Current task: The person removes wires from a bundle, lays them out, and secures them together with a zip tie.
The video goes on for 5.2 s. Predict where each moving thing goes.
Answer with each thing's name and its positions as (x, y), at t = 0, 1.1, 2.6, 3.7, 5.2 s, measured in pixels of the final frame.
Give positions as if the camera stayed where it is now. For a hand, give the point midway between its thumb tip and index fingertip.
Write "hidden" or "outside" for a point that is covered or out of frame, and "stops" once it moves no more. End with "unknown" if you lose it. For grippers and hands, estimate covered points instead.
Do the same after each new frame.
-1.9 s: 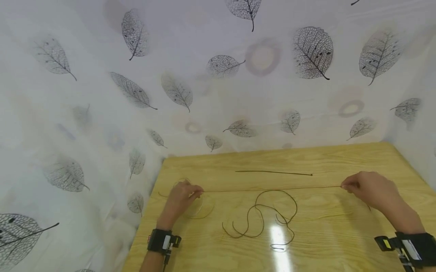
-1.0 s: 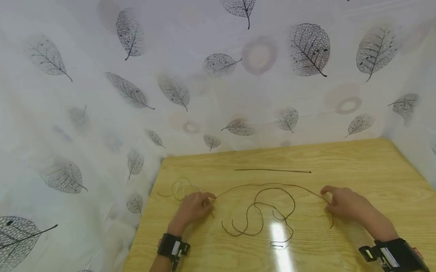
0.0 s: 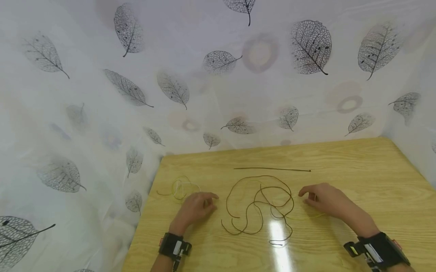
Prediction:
red-brown wire: (268, 176) (268, 176) (273, 192) (268, 185) hidden
left hand: (217, 204) (225, 204) (219, 208) (223, 210) (182, 181)
right hand: (301, 199) (287, 205) (310, 210) (299, 204) (222, 190)

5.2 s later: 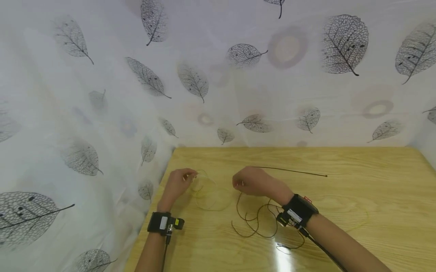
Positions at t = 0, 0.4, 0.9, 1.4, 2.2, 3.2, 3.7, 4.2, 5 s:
white wire: (199, 181) (196, 181) (202, 188) (201, 175) (239, 173) (296, 202) (295, 207) (292, 210) (290, 206)
left hand: (195, 175) (191, 173) (203, 178) (191, 176) (181, 177) (217, 196) (223, 204) (231, 209) (232, 209)
right hand: (235, 188) (220, 190) (211, 186) (231, 173) (300, 170) (375, 210) (366, 217) (351, 218) (332, 201)

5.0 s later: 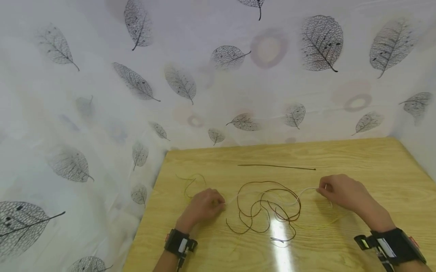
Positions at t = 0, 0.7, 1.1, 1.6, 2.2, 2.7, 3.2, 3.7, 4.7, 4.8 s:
white wire: (275, 198) (267, 183) (264, 178) (289, 183) stops
dark yellow wire: (192, 184) (192, 184) (202, 194) (191, 191) (184, 187) (186, 166) (208, 158) (258, 172) (284, 193) (287, 193)
left hand: (224, 207) (190, 186) (186, 184) (182, 171) (197, 175) (186, 176) (183, 179) (195, 186) (213, 199) (215, 200)
right hand: (319, 193) (288, 178) (271, 179) (231, 180) (206, 177) (217, 169) (245, 157) (324, 167) (346, 198) (345, 199)

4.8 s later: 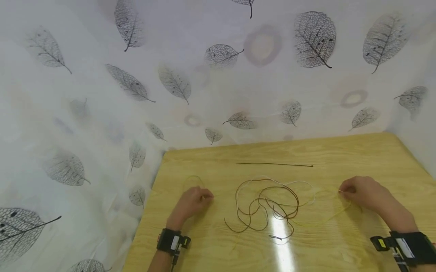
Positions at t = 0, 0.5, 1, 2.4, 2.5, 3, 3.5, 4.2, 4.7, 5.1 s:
dark yellow wire: (276, 193) (315, 189) stops
yellow wire: (198, 178) (198, 178) (199, 180) (206, 192) (206, 192) (241, 173) (273, 182) (281, 171) (308, 184) (273, 163)
left hand: (212, 200) (212, 200) (193, 190) (204, 183) (203, 182) (202, 185) (211, 190) (226, 194) (259, 184) (270, 194)
right hand: (341, 195) (335, 191) (312, 171) (215, 181) (221, 178) (287, 169) (344, 178) (341, 180) (330, 165) (318, 165)

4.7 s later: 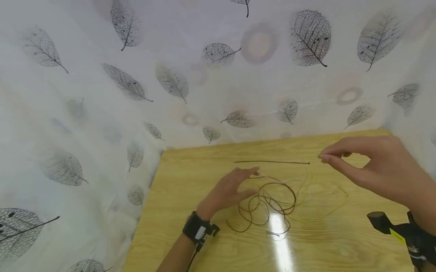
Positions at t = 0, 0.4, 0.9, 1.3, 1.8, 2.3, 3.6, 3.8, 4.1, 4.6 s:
yellow wire: (305, 180) (271, 163) (284, 165) (281, 183) (273, 183) (274, 181) (266, 185) stops
black zip tie: (272, 161) (272, 161) (272, 161) (272, 161) (272, 161) (272, 161) (276, 156) (275, 157) (269, 153) (257, 164)
left hand: (257, 181) (268, 191) (234, 186) (228, 192) (225, 194) (228, 194) (233, 192) (235, 191) (242, 189) (259, 192)
right hand: (326, 161) (314, 161) (358, 147) (339, 180) (324, 196) (317, 198) (296, 164) (298, 166) (284, 171) (264, 185)

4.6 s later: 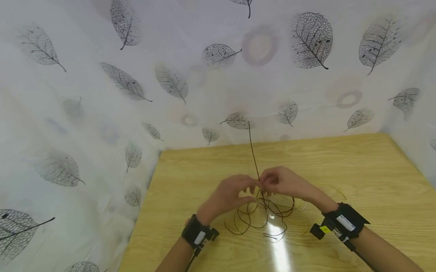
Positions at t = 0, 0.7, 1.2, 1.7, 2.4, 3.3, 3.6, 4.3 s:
black zip tie: (256, 166) (256, 178) (257, 186) (259, 188) (257, 203) (259, 201) stops
right hand: (264, 187) (258, 184) (257, 178) (261, 185) (270, 223) (266, 209) (263, 203) (268, 168)

